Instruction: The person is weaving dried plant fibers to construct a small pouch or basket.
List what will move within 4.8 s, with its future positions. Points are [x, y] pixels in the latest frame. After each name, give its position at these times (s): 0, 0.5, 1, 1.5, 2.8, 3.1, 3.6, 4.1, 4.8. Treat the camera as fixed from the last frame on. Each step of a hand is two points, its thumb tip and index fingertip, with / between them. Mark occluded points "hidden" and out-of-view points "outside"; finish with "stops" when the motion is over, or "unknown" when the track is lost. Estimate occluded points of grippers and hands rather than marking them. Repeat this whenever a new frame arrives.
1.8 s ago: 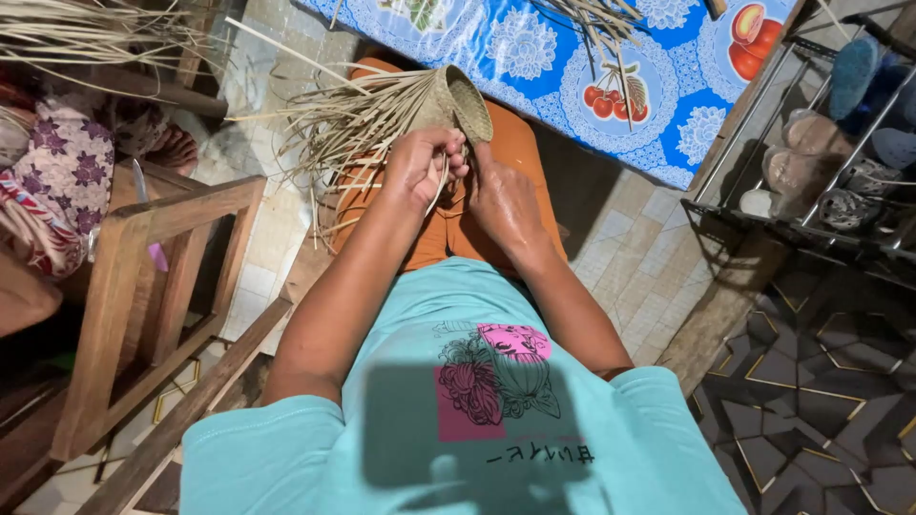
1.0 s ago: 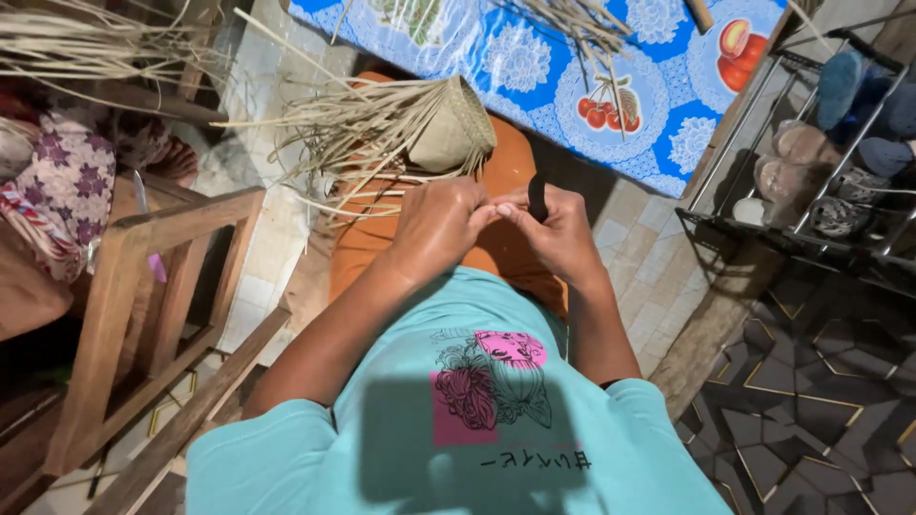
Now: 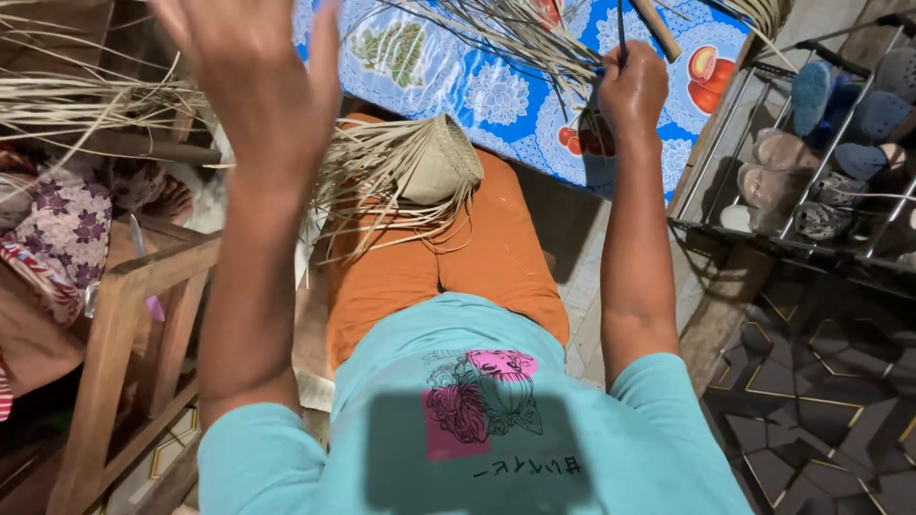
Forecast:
small dark curved knife: [621, 34] [647, 30] [487, 161] [490, 152] [461, 174] [459, 173] [453, 174] [447, 173] [518, 212]
right hand: [616, 59]/[610, 66] [614, 61]/[628, 50] [463, 182]/[466, 175] [464, 178]/[466, 171] [474, 200]/[469, 184] [477, 200]/[469, 184] [474, 203]/[464, 184] [467, 205]/[462, 198] [489, 219]/[488, 199]

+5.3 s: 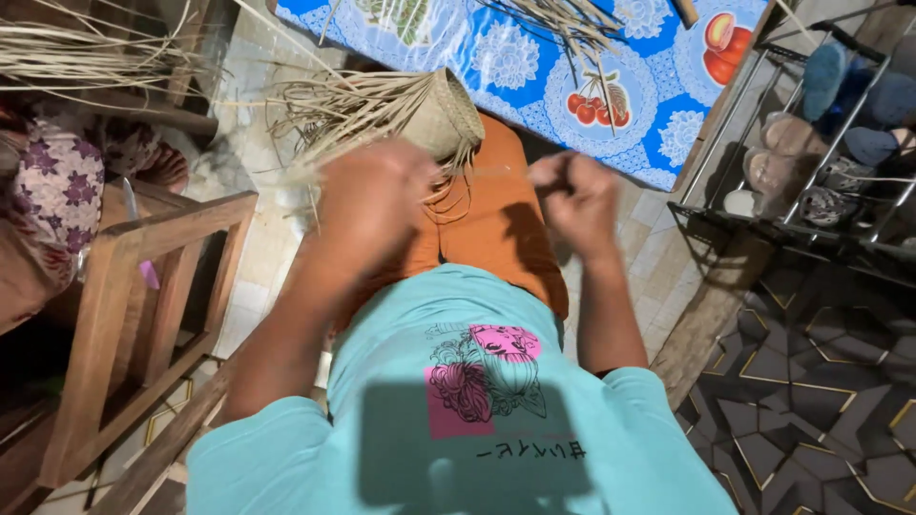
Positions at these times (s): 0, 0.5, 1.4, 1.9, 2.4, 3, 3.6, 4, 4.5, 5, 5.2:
small woven basket with loose fiber ends: [442, 114] [442, 114] [442, 114] [438, 116] [437, 128] [435, 132] [436, 113] [436, 110] stops
small dark curved knife: [564, 172] outside [535, 101] [496, 120] [497, 131] [497, 125] [479, 127] [482, 125] [468, 140] stops
long dried fiber strip: hidden hidden hidden hidden [460, 174] [440, 279] [436, 270] [426, 267] [421, 269] stops
left hand: [429, 170]/[423, 172] outside [420, 163]/[429, 155] [452, 166]/[440, 169] [456, 195]/[448, 210] [402, 215]/[395, 218] [441, 158]/[439, 161] [458, 147]/[464, 155] [455, 141]/[466, 147] stops
right hand: [537, 172]/[534, 174] [621, 25]/[621, 34] [502, 131]/[502, 108] [469, 144]/[468, 138] [472, 156]/[469, 151] [472, 148]/[472, 143] [462, 144]/[460, 141] [462, 144]/[465, 137] [474, 163]/[471, 149] stops

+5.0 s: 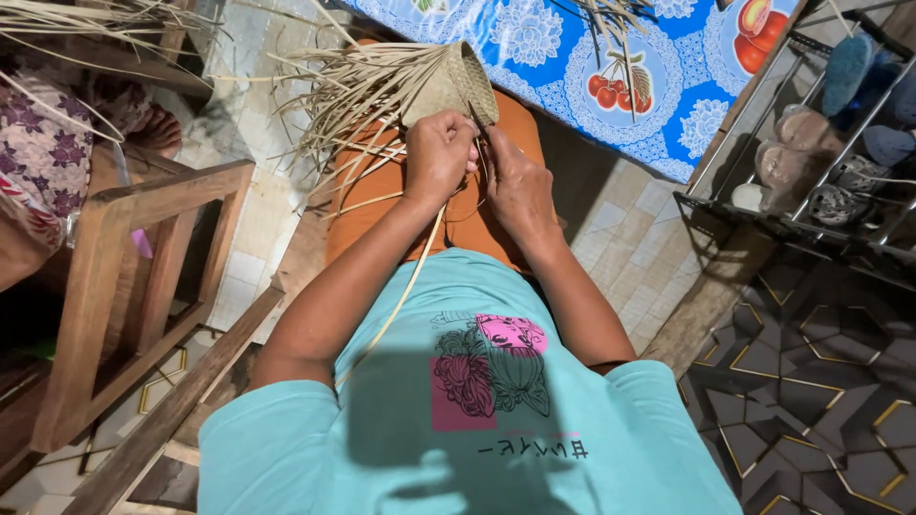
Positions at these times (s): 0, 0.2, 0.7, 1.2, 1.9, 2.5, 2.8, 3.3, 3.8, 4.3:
small dark curved knife: [478, 123] [477, 122] [471, 118] [471, 121] [524, 193] [695, 39] outside outside [526, 121] [519, 107]
long dried fiber strip: [424, 257] [422, 258] [422, 255] [402, 249] [493, 183] hidden hidden hidden hidden hidden
left hand: [466, 129]/[478, 133] [466, 129]/[478, 132] [465, 128]/[476, 130] [470, 120]/[473, 127] [487, 178]/[491, 187] outside unknown
right hand: [490, 154]/[484, 134] [490, 153]/[484, 133] [487, 157]/[479, 140] [484, 160]/[477, 140] [494, 184]/[492, 177] [683, 36]/[668, 52] outside/[668, 13] [668, 1]/outside [500, 133]/[494, 113] [490, 126]/[489, 120]

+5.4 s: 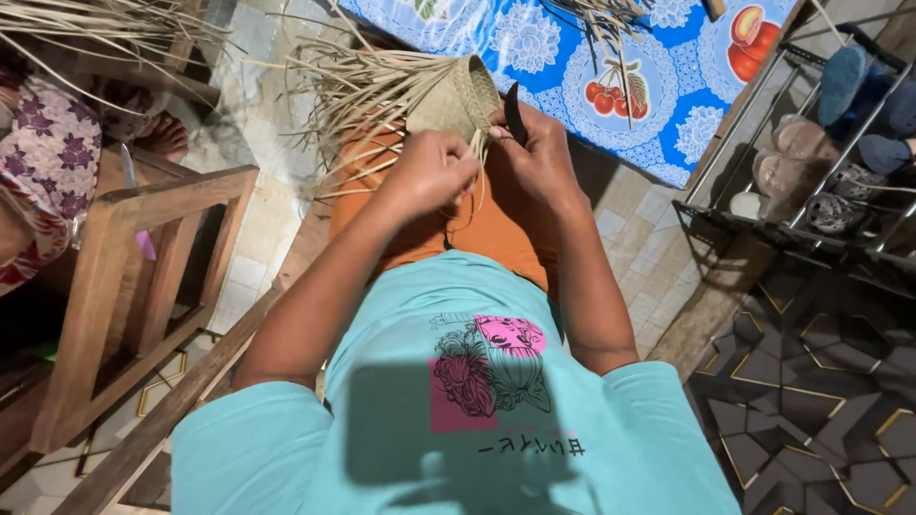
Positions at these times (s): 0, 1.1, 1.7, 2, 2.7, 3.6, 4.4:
small woven basket with loose fiber ends: [455, 99] [456, 97] [457, 90] [459, 80] [448, 73] stops
small dark curved knife: [514, 113] [513, 111] [516, 102] [493, 116] [470, 110] [465, 108] [464, 118]
dried fiber strip: [477, 152] [466, 174] [465, 166] [478, 138] [467, 134] [462, 135] [438, 156]
left hand: [471, 155]/[470, 163] [479, 133]/[490, 142] [482, 131]/[488, 138] [473, 120]/[480, 141] [461, 108]/[469, 124] [455, 112]/[464, 125] [460, 111]/[459, 117]
right hand: [487, 132]/[487, 127] [495, 132]/[494, 125] [498, 122]/[503, 110] [498, 150]/[493, 128] [474, 137]/[479, 126] [473, 137]/[477, 123] [473, 142]/[476, 131]

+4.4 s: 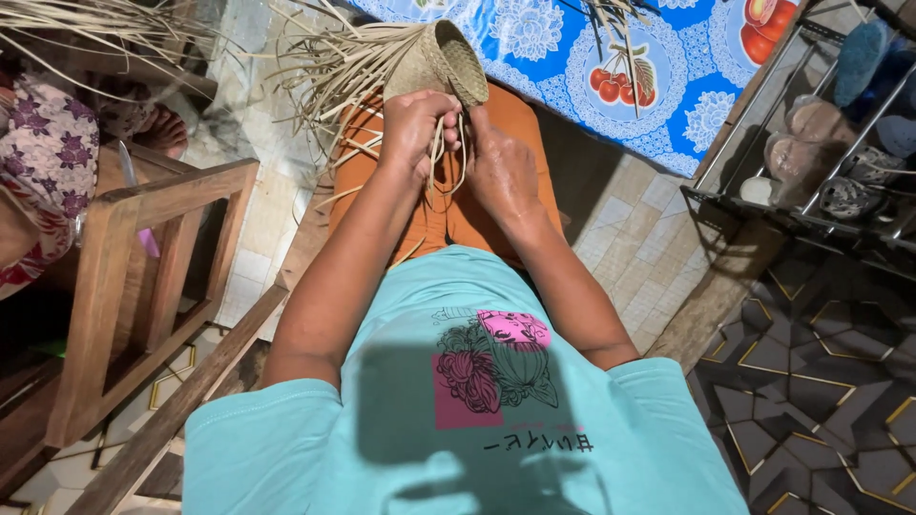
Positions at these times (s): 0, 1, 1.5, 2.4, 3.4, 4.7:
small woven basket with loose fiber ends: [438, 64] [442, 83] [442, 83] [442, 83] [437, 96] [437, 74]
small dark curved knife: [462, 109] [536, 158] outside [515, 93] [518, 92] [466, 112]
dried fiber strip: [435, 150] [488, 176] hidden hidden hidden hidden
left hand: [457, 102]/[456, 109] [464, 178]/[472, 177] outside [430, 142]/[434, 137] [443, 169]/[436, 170] [453, 124]/[464, 127]
right hand: [472, 134]/[474, 122] [514, 170]/[511, 170] outside [493, 120]/[486, 94] [475, 123]/[479, 116] [477, 140]/[475, 127]

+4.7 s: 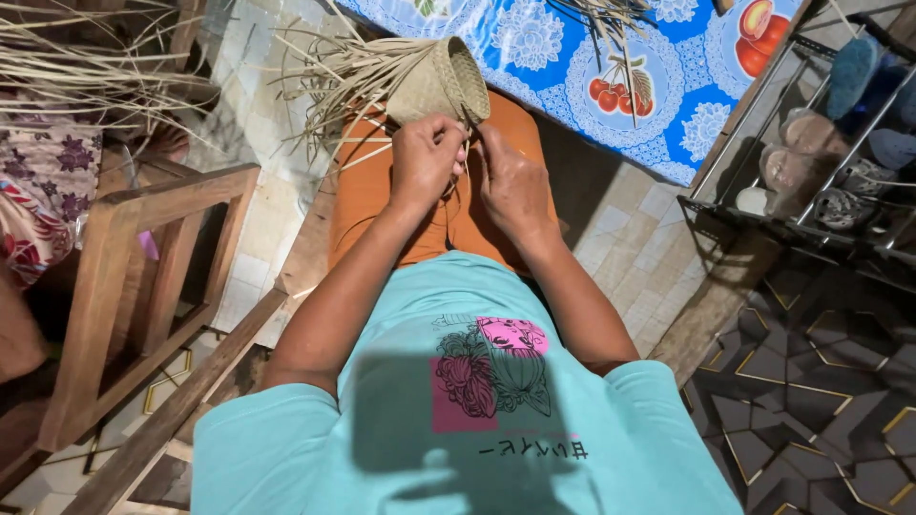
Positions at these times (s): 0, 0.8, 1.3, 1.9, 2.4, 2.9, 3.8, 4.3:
small dark curved knife: [468, 120] [462, 118] [457, 120] [458, 124] [462, 129] [534, 183] [685, 101] outside
dried fiber strip: [464, 147] [458, 148] [435, 168] [429, 178] [422, 195] [479, 158] [323, 76] hidden
left hand: [455, 131]/[466, 134] [454, 129]/[464, 137] [452, 129]/[461, 135] [451, 126]/[459, 134] [448, 122]/[456, 130] [476, 157]/[478, 161] [322, 69]/[312, 77] [385, 83]/[385, 70]
right hand: [479, 148]/[477, 135] [479, 147]/[473, 136] [470, 149]/[467, 143] [473, 158]/[464, 142] [478, 161]/[465, 140] [506, 169]/[503, 158] [643, 95]/[638, 105] [646, 4]/[648, 5]

